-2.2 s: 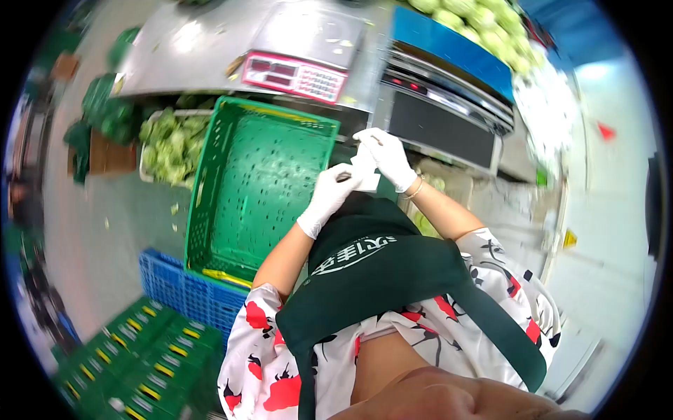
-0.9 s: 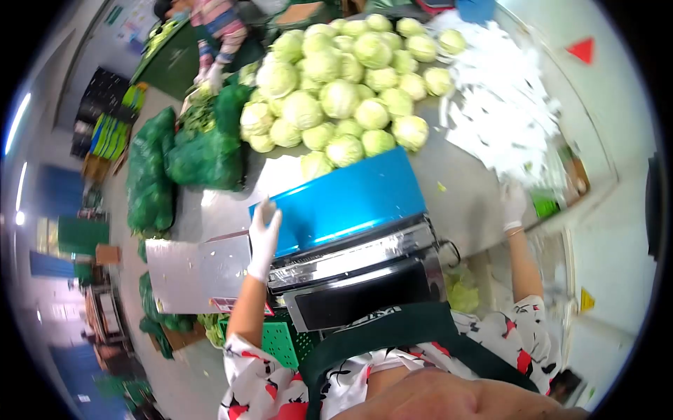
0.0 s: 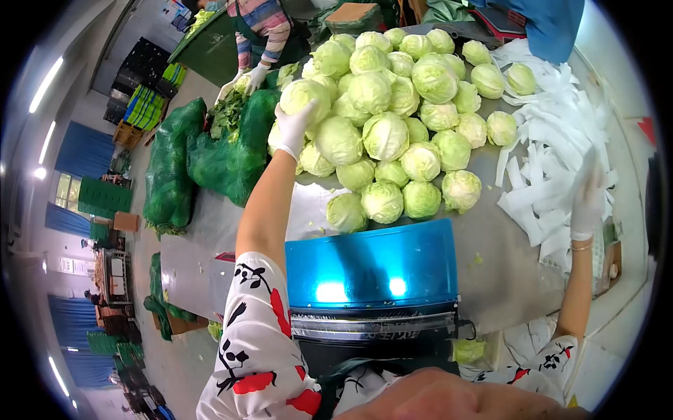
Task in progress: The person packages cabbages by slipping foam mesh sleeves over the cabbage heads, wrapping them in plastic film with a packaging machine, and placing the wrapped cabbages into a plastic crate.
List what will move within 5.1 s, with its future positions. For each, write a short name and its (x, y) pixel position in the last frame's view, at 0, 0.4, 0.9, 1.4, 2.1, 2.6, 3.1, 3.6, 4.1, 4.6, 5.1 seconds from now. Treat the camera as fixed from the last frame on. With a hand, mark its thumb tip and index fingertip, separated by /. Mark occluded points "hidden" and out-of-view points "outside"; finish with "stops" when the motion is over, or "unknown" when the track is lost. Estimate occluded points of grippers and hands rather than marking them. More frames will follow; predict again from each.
green cabbage: (305, 101) (310, 217) (324, 309) (325, 311) (325, 311) (318, 318) (322, 301) (339, 297) (339, 297) (341, 279) (355, 378)
white foam mesh sleeve: (582, 184) (570, 220) (404, 391) (351, 394) (351, 317) (325, 295) (324, 291) (337, 296) (337, 296) (338, 277) (355, 375)
clear plastic film: hidden hidden hidden hidden hidden hidden hidden hidden (359, 361) (363, 283) (363, 359)
left hand: (317, 102)/(283, 99) (322, 252)/(277, 199) (334, 351)/(301, 321) (307, 379)/(320, 376) (301, 329)/(298, 311) (299, 287)/(318, 281) (301, 278)/(318, 266) (269, 310)/(254, 297) (277, 376)/(283, 372) (333, 312)/(318, 255) (331, 380)/(346, 369)
right hand: (587, 175)/(597, 156) (606, 192)/(604, 172) (382, 352)/(378, 346) (351, 394)/(352, 379) (388, 305)/(398, 303) (325, 280)/(330, 274) (322, 301)/(340, 265) (391, 317)/(417, 302) (406, 404)/(402, 395) (350, 309)/(358, 253) (365, 383)/(365, 378)

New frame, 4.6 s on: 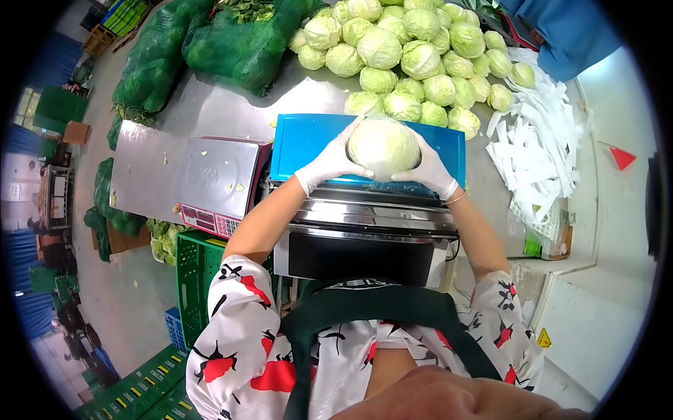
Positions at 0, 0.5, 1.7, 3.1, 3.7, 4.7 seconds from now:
green cabbage: (383, 147) (362, 273) (361, 306) (235, 266) stops
green cabbage: (323, 33) (323, 33) (323, 33) (323, 33) (323, 30) (360, 158)
white foam mesh sleeve: (383, 143) (365, 268) (362, 303) (236, 266) stops
white foam mesh sleeve: hidden hidden hidden hidden (499, 119) (434, 253)
clear plastic film: (383, 168) (363, 256) (362, 305) (236, 267) stops
left hand: (374, 176)/(361, 121) (342, 272)/(349, 265) (340, 295)/(346, 288) (194, 163)/(191, 162) (327, 22)/(317, 33) (379, 202)/(386, 186)
right hand: (393, 174)/(404, 126) (383, 272)/(372, 273) (359, 291)/(348, 287) (542, 140)/(551, 135) (544, 121)/(554, 116) (395, 183)/(397, 162)

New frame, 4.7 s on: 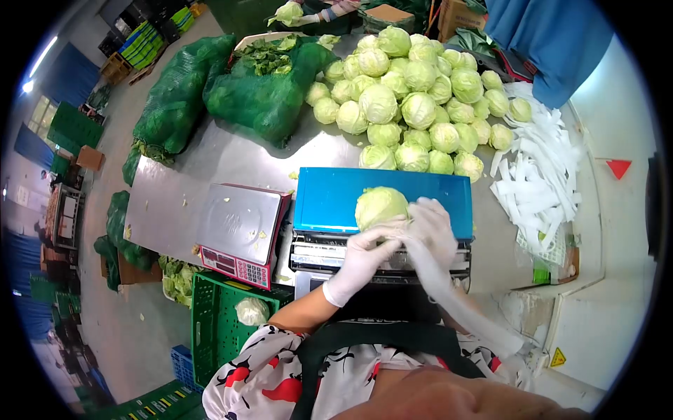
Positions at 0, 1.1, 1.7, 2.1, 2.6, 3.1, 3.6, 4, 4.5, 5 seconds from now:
green cabbage: (382, 210) (384, 213) (378, 205) (395, 217) (393, 210) (393, 210) (393, 297) (376, 312) (373, 318) (381, 338)
white foam mesh sleeve: (447, 289) (383, 201) (375, 205) (394, 215) (394, 208) (394, 208) (393, 295) (377, 310) (373, 318) (381, 338)
clear plastic film: hidden hidden hidden hidden (379, 256) (392, 218) (382, 288) (375, 303) (374, 318) (382, 336)
left hand: (398, 247)/(403, 233) (352, 187)/(356, 201) (356, 184)/(379, 180) (333, 185)/(330, 169) (329, 255)/(326, 242) (364, 239)/(358, 172) (378, 303)/(372, 279) (362, 308)/(367, 309) (322, 316)/(327, 311) (351, 316)/(353, 308)
right hand: (412, 230)/(413, 211) (408, 184)/(407, 194) (423, 189)/(416, 182) (401, 228)/(424, 205) (431, 260)/(430, 251) (418, 233)/(429, 178) (402, 298)/(400, 282) (394, 302)/(382, 310) (424, 320)/(422, 322) (362, 332)/(351, 323)

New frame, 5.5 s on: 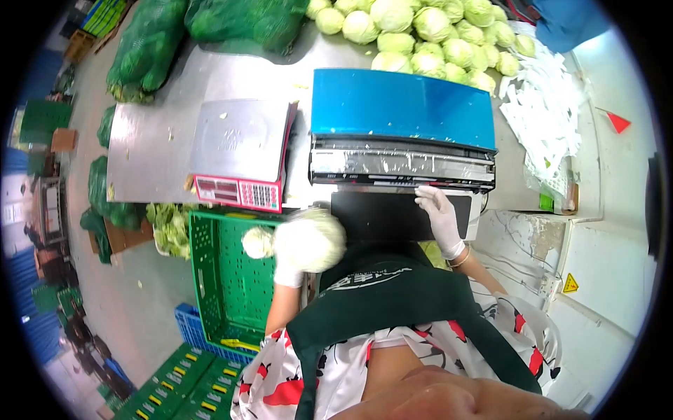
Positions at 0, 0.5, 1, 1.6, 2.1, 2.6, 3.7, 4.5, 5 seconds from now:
green cabbage: (312, 240) (259, 238) stops
green cabbage: (391, 13) (391, 13) (392, 12) (398, 46) (428, 110) (433, 113) (433, 113) (406, 111) (418, 116)
white foam mesh sleeve: (312, 240) (259, 239) stops
white foam mesh sleeve: hidden hidden hidden (553, 83) (564, 119) (519, 169) (419, 145) (399, 108) (418, 108)
clear plastic film: (312, 240) (259, 240) stops
left hand: (276, 230)/(298, 217) (196, 228)/(203, 222) (403, 21)/outside (413, 55)/(395, 22) (443, 131)/(445, 83) (501, 137)/(492, 102) (388, 125)/(388, 115) (398, 74)/(418, 77) (339, 116)/(325, 92)
right hand: (424, 201)/(421, 190) (505, 149)/(501, 143) (513, 110)/(512, 101) (572, 83)/(578, 74) (574, 97)/(576, 101) (494, 110)/(492, 94) (477, 123)/(475, 127) (475, 81)/(460, 73) (463, 128)/(482, 111)

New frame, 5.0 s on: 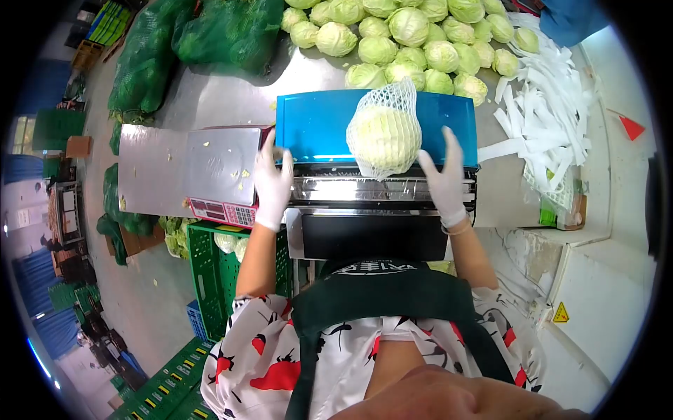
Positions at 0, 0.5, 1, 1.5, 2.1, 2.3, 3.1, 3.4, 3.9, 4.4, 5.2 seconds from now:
green cabbage: (385, 136) (385, 136) (377, 129) (393, 234) (377, 243) (376, 245) (355, 289) (313, 288) (249, 282) stops
white foam mesh sleeve: (385, 128) (385, 128) (377, 122) (392, 232) (376, 244) (375, 245) (350, 292) (312, 288) (249, 282) hidden hidden
clear plastic film: hidden (360, 211) (365, 145) (366, 232) (368, 244) (370, 252) (323, 299) (305, 294) (249, 282) hidden hidden
left hand: (289, 152)/(274, 131) (311, 218)/(316, 202) (355, 168)/(342, 98) (365, 238)/(367, 210) (332, 267)/(339, 248) (310, 256)/(313, 237) (320, 232)/(324, 227) (279, 267)/(318, 258) (228, 289)/(242, 284) (308, 89)/(292, 67) (375, 101)/(368, 57)
right hand: (423, 156)/(449, 132) (434, 207)/(431, 197) (393, 158)/(390, 94) (401, 244)/(396, 229) (416, 266)/(417, 256) (442, 247)/(437, 258) (333, 272)/(325, 271) (385, 235)/(387, 231) (484, 167)/(484, 153) (504, 127)/(503, 114) (490, 131)/(488, 123)

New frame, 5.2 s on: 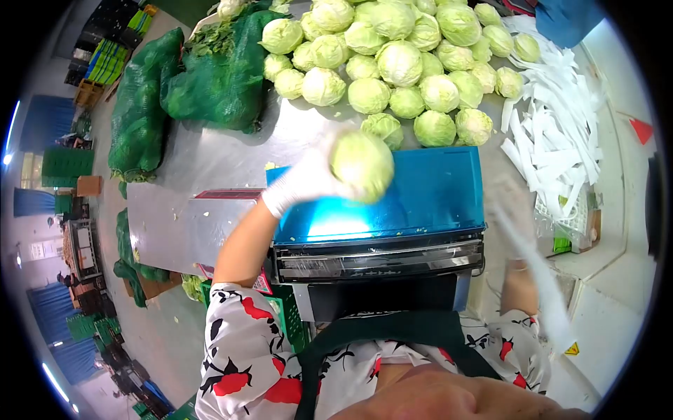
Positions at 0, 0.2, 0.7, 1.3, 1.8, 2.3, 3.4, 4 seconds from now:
green cabbage: (362, 166) (386, 211) (394, 223) (394, 223) (387, 217) (370, 220) (333, 284) (357, 248)
white foam mesh sleeve: (538, 273) (463, 291) (407, 316) (400, 272) (390, 197) (370, 212) (332, 281) (357, 246)
clear plastic film: hidden hidden hidden hidden hidden hidden (363, 345) (365, 254)
left hand: (363, 190)/(353, 128) (385, 247)/(387, 172) (361, 289)/(366, 283) (356, 279)/(364, 264) (356, 178)/(378, 176) (347, 185)/(373, 185) (282, 358)/(282, 329) (341, 256)/(351, 222)
right hand: (496, 199)/(494, 190) (432, 220)/(436, 216) (401, 298)/(392, 269) (441, 252)/(448, 257) (422, 178)/(416, 182) (413, 210)/(413, 180) (461, 349)/(462, 334) (379, 258)/(380, 224)

